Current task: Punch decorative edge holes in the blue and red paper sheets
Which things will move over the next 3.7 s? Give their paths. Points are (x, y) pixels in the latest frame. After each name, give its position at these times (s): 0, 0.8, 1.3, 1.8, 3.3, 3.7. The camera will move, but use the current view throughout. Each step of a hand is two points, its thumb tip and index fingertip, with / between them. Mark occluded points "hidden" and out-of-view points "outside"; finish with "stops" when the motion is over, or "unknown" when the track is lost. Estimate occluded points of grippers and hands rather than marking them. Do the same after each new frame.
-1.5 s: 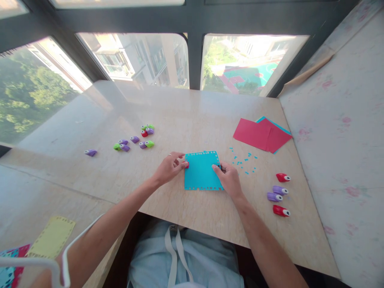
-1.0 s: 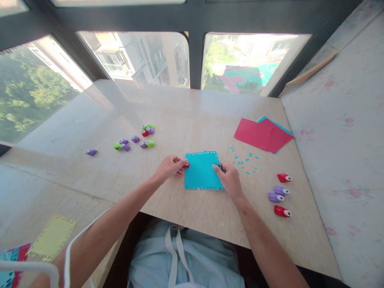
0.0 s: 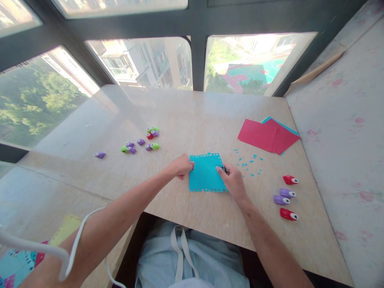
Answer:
blue paper sheet with punched edges: (206, 173) (207, 175) (210, 173) (216, 170) (219, 171) (219, 170)
small black tool: (224, 169) (227, 171) (229, 169) (236, 167) stops
left hand: (194, 165)/(192, 168) (196, 164)/(189, 170) (188, 171)/(190, 169) (185, 168)/(189, 167) unknown
right hand: (218, 167)/(219, 173) (219, 168)/(220, 173) (221, 167)/(221, 171) (228, 165)/(227, 168) (230, 165)/(234, 171) (230, 165)/(231, 169)

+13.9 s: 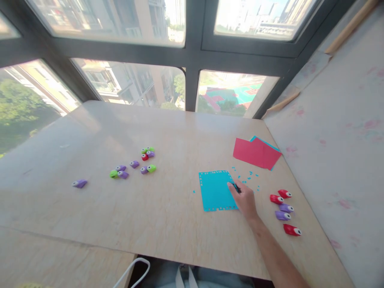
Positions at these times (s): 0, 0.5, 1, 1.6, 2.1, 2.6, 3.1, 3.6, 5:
purple craft punch: (144, 170) (144, 170) (144, 170) (144, 170) (144, 170) (145, 173) (160, 190) (189, 199) (194, 193)
right hand: (230, 183)/(229, 185) (229, 182)/(230, 186) (229, 184)/(230, 185) (229, 184)/(231, 185) (229, 185)/(231, 184) (229, 185)/(231, 185) (229, 184)/(230, 184) (230, 184)/(229, 185) (231, 184)/(232, 192)

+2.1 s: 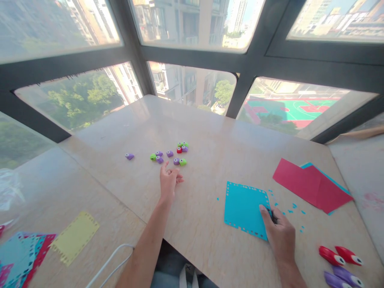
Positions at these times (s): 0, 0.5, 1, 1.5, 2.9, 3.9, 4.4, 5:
purple craft punch: (176, 162) (176, 163) (187, 184) (213, 203) (220, 199) (225, 202) (224, 198) (224, 196)
left hand: (179, 169)/(169, 161) (179, 166)/(178, 160) (193, 182)/(189, 187) (222, 206)/(216, 197) (226, 197)/(218, 200) (232, 205)/(228, 199) (225, 200)/(228, 197) (226, 198)/(227, 196)
right hand: (261, 207)/(262, 207) (261, 207)/(262, 209) (262, 206)/(261, 207) (263, 206)/(260, 207) (264, 207)/(263, 216) (269, 207)/(263, 212) (271, 208)/(271, 219) (271, 207)/(266, 215)

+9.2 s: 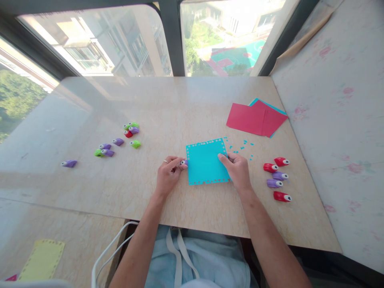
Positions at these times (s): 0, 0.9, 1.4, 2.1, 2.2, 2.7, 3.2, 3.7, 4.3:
left hand: (185, 164)/(186, 161) (186, 165)/(187, 162) (188, 166)/(187, 161) (187, 167)/(181, 163) (187, 167)/(182, 164) (186, 166)/(183, 163) (186, 166)/(184, 164) (186, 167)/(184, 164) (184, 157)/(175, 169)
right hand: (220, 155)/(226, 164) (218, 156)/(224, 166) (215, 158)/(216, 165) stops

